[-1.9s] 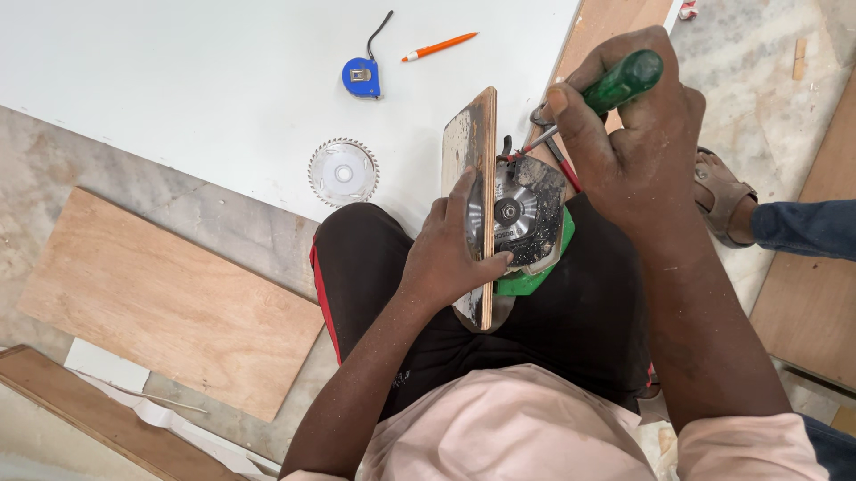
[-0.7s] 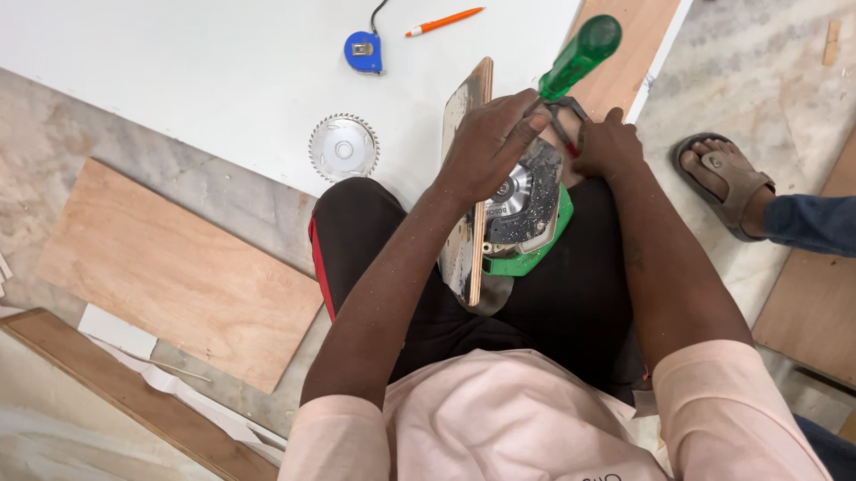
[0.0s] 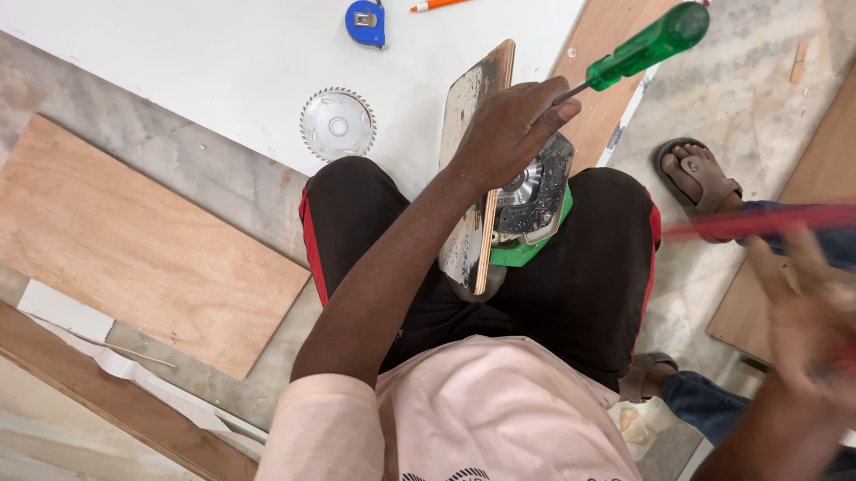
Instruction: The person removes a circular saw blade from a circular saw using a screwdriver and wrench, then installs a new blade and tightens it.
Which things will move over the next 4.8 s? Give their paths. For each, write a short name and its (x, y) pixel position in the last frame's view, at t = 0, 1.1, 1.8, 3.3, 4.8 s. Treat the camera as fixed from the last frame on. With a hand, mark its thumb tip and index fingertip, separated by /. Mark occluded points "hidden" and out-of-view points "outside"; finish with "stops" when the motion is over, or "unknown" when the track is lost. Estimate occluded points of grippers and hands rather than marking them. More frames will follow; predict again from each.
green-handled screwdriver: (597, 77) (640, 54) (665, 62) (673, 63) (696, 88)
red-handled pincers: (762, 234) (606, 188) (591, 160) (626, 187) (635, 188)
left hand: (571, 105)/(565, 98) (595, 94)/(588, 87) (603, 98)/(596, 95) (608, 104)/(607, 79) (624, 116)/(630, 81)
right hand: outside/(832, 288) (648, 256)/(628, 219) (657, 199)/(647, 178) (664, 244)/(652, 229) (683, 253)/(705, 161)

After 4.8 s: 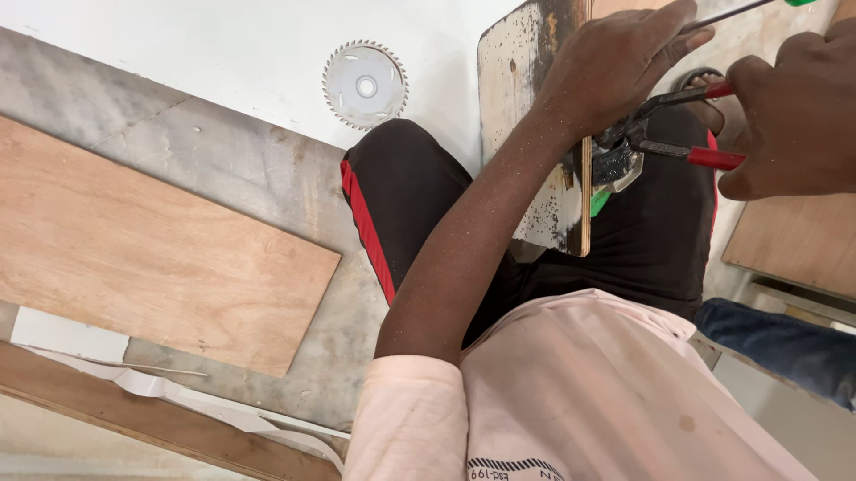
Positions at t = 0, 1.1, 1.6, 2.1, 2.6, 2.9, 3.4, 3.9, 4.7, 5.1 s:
green-handled screwdriver: (778, 3) outside outside outside outside (466, 7) outside outside (334, 44) (243, 88)
red-handled pincers: (682, 124) (675, 107) (677, 103) (729, 85) (601, 49) (598, 48) (595, 50) (592, 53) (680, 34) (468, 144)
green circular saw with plywood base: (568, 136) (574, 125) (580, 134) (580, 134) (577, 115) (571, 111) (559, 113) (545, 116) (565, 98) (565, 98)
left hand: (693, 42)/(691, 2) (681, 33)/(664, 17) outside/(650, 9) outside (493, 107)/(479, 114) (497, 113)/(479, 123) (491, 97)/(473, 107) (487, 96)/(466, 109) (332, 140)/(337, 125) (299, 175)/(302, 154)
right hand: (741, 186)/(760, 87) (742, 162)/(722, 79) (739, 160)/(724, 142) (704, 121)/(691, 124) (587, 93)/(591, 85) (582, 91)/(588, 88) (581, 92)/(586, 88) (578, 94)/(584, 91) (674, 83)/(661, 91) (509, 186)/(489, 177)

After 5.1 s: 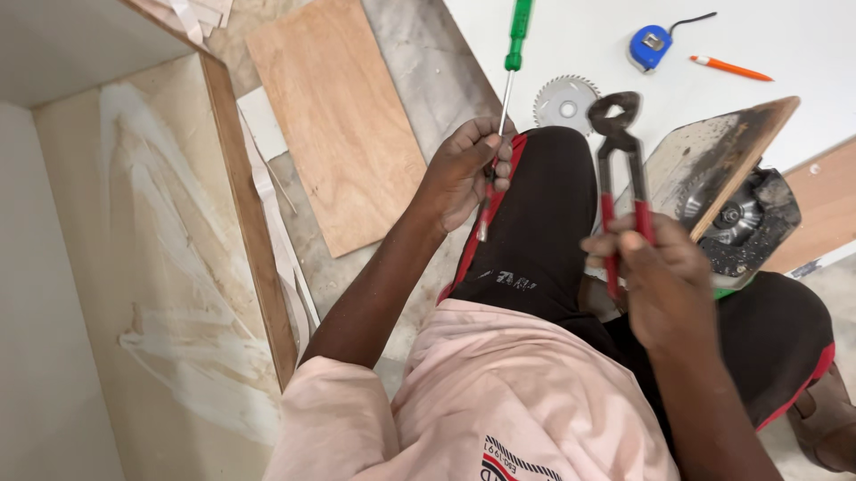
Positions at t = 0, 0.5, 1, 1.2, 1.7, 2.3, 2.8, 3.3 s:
green-handled screwdriver: (512, 65) (475, 96) (670, 195) (826, 374) (488, 117) (395, 178) (642, 143) (679, 97)
red-handled pincers: (622, 187) (505, 170) (649, 260) (774, 329) (448, 151) (370, 216) (609, 241) outside
left hand: (496, 135)/(506, 128) (508, 161)/(488, 152) (683, 273)/(670, 219) (793, 393)/(786, 331) (464, 160)/(448, 118) (386, 206)/(369, 189) (635, 227)/(622, 179) (686, 170)/(659, 174)
right hand: (630, 234)/(618, 223) (494, 231)/(504, 192) (612, 312)/(666, 273) (685, 370)/(763, 327) (765, 355)/(784, 344) (740, 297)/(750, 290) (565, 299)/(619, 241) (820, 366)/(827, 347)

